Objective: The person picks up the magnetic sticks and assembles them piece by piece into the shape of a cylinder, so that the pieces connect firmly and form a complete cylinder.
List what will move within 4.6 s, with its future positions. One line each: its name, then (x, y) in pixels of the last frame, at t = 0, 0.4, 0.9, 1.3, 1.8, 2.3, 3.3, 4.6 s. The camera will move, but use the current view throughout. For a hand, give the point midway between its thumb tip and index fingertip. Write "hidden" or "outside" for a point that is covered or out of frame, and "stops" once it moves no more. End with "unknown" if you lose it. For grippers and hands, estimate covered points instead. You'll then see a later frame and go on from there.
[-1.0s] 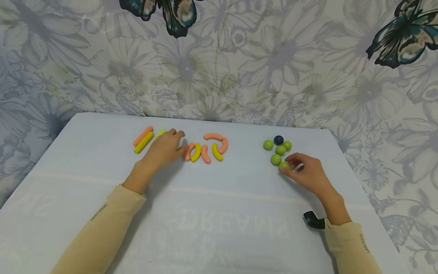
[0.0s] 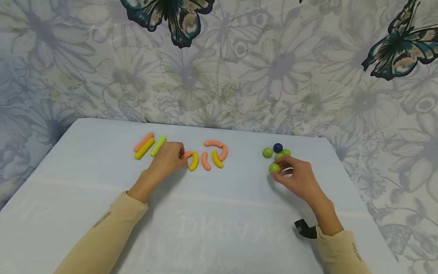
green magnetic ball: (274, 169) (240, 169) (239, 173) (239, 172) (238, 172) (238, 171) (225, 178) (225, 180)
pink curved magnetic stick: (188, 155) (185, 155) (182, 156) (181, 166) (181, 168) (186, 163) (212, 191) (215, 191)
left hand: (179, 159) (175, 158) (176, 158) (178, 158) (178, 157) (186, 154) (215, 182) (215, 180)
right hand: (267, 169) (234, 170) (232, 173) (232, 173) (232, 172) (231, 172) (219, 179) (266, 159)

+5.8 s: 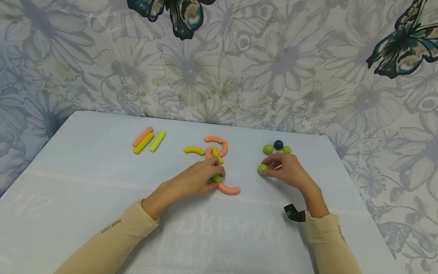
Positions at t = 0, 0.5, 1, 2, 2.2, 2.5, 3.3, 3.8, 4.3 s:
green magnetic ball: (218, 178) (217, 182) (217, 183) (226, 193) (226, 192) (226, 193) (224, 194) (222, 195) (219, 197)
green magnetic ball: (263, 169) (247, 175) (242, 176) (238, 169) (238, 169) (238, 169) (237, 171) (237, 173) (239, 178)
pink curved magnetic stick: (229, 190) (232, 188) (232, 187) (238, 187) (238, 186) (238, 187) (236, 188) (236, 189) (234, 194)
pink curved magnetic stick: (208, 153) (208, 153) (208, 153) (208, 153) (210, 158) (211, 159) (210, 169) (209, 176) (213, 185)
left hand: (215, 183) (216, 186) (217, 188) (209, 171) (204, 165) (204, 165) (207, 169) (206, 181) (209, 187)
right hand: (257, 169) (241, 175) (236, 175) (233, 171) (233, 171) (233, 171) (232, 172) (232, 174) (235, 181)

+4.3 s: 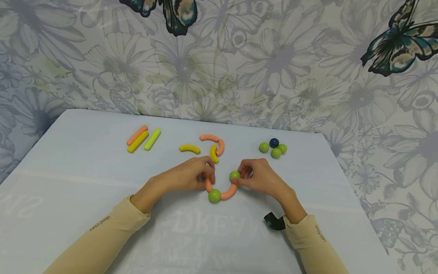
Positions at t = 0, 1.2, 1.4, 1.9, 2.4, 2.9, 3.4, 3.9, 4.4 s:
green magnetic ball: (235, 177) (237, 194) stops
green magnetic ball: (276, 153) (276, 152) (276, 152) (271, 154) (255, 161) (232, 170) (225, 173) stops
pink curved magnetic stick: (230, 193) (223, 203) stops
left hand: (205, 186) (210, 183) (213, 179) (206, 181) stops
right hand: (231, 180) (256, 157) (270, 149) (266, 153) (250, 160) (228, 171) (221, 172) (224, 151) (218, 151)

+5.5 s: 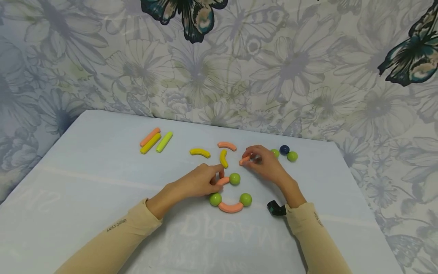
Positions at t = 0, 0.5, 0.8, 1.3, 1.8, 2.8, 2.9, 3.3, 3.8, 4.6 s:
green magnetic ball: (216, 199) (216, 199) (216, 199) (216, 199) (215, 197) (215, 195) (214, 194) (210, 191) (210, 188) (213, 180)
green magnetic ball: (246, 199) (246, 199) (246, 199) (246, 199) (246, 199) (244, 206) (243, 207) (237, 210) (235, 208) (229, 207)
pink curved magnetic stick: (231, 209) (231, 209) (231, 209) (231, 209) (230, 207) (226, 210) (225, 210) (219, 208) (216, 205) (214, 199)
pink curved magnetic stick: (246, 159) (251, 167) (251, 174) (249, 181) (247, 183) (247, 192) (247, 192) (244, 197) stops
left hand: (217, 185) (217, 185) (217, 185) (217, 183) (217, 183) (217, 181) (217, 181) (215, 180) (177, 143) (160, 147)
right hand: (238, 160) (242, 169) (242, 178) (240, 181) (239, 180) (232, 177) (232, 178) (230, 181) (230, 181) (233, 182)

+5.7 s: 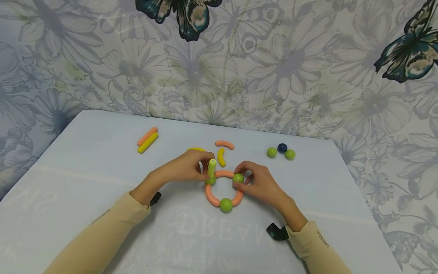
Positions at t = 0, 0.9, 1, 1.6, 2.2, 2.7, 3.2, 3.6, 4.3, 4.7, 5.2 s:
green magnetic ball: (210, 180) (220, 180) (223, 180) (229, 180) (246, 170) (251, 167) (251, 169) (247, 171) (242, 174) (243, 175) (252, 172)
green magnetic ball: (226, 205) (217, 208) (217, 209) (217, 206) (229, 188) (231, 179) (229, 179) (223, 180) (217, 182) (219, 183) (226, 175)
green magnetic ball: (238, 180) (244, 196) (245, 199) (248, 203) (258, 194) (258, 192) (255, 195) (249, 197) (241, 200) (241, 201) (246, 197)
pink curved magnetic stick: (211, 198) (211, 194) (212, 194) (216, 189) (231, 174) (238, 167) (237, 168) (233, 169) (230, 171) (230, 172) (239, 168)
pink curved magnetic stick: (224, 174) (233, 181) (235, 182) (242, 187) (256, 177) (260, 177) (259, 181) (254, 185) (249, 189) (249, 190) (255, 188)
pink curved magnetic stick: (238, 198) (235, 211) (235, 212) (234, 214) (243, 200) (241, 192) (238, 194) (231, 195) (224, 198) (224, 199) (230, 191)
lime straight magnetic stick: (211, 169) (223, 168) (225, 169) (232, 169) (250, 158) (257, 155) (256, 157) (252, 159) (247, 162) (248, 163) (258, 161)
yellow straight magnetic stick: (148, 142) (148, 142) (148, 142) (148, 142) (148, 142) (150, 143) (163, 138) (193, 148) (220, 168) (220, 170) (230, 162)
left hand: (205, 176) (207, 187) (209, 187) (205, 173) (145, 134) (144, 140) (156, 143) (187, 151) (213, 173) (213, 181) (208, 174)
right hand: (229, 179) (226, 179) (226, 180) (228, 179) (244, 170) (249, 167) (244, 168) (240, 171) (235, 174) (235, 175) (244, 172)

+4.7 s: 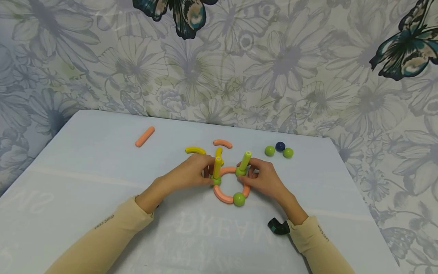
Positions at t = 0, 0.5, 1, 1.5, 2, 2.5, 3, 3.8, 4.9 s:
green magnetic ball: (241, 173) (250, 170) (257, 167) (259, 167) stops
green magnetic ball: (216, 181) (224, 173) (232, 167) (234, 163) (234, 163) (234, 163) hidden hidden (236, 164)
green magnetic ball: (239, 199) (244, 194) (249, 189) stops
pink curved magnetic stick: (228, 170) (237, 166) (245, 161) (248, 160) stops
pink curved magnetic stick: (246, 187) (253, 185) (259, 181) stops
pink curved magnetic stick: (222, 196) (228, 189) (234, 182) (234, 178) (234, 178) (234, 178) (237, 181) hidden (237, 179)
lime straight magnetic stick: (245, 161) (255, 159) (263, 155) stops
yellow straight magnetic stick: (217, 167) (227, 160) (235, 154) (238, 149) (238, 149) (238, 150) (239, 147) (237, 149) (238, 151)
pink straight magnetic stick: (145, 136) (145, 136) (146, 135) (147, 133) (154, 131) (188, 136) (241, 164) (252, 174) (253, 175)
left hand: (211, 179) (205, 172) (166, 138) (139, 135) (147, 140) (180, 143) (232, 169) (245, 181) (226, 168)
right hand: (233, 173) (242, 170) (249, 167) (252, 166) (252, 166) (251, 166) (251, 166) (252, 165) (281, 147)

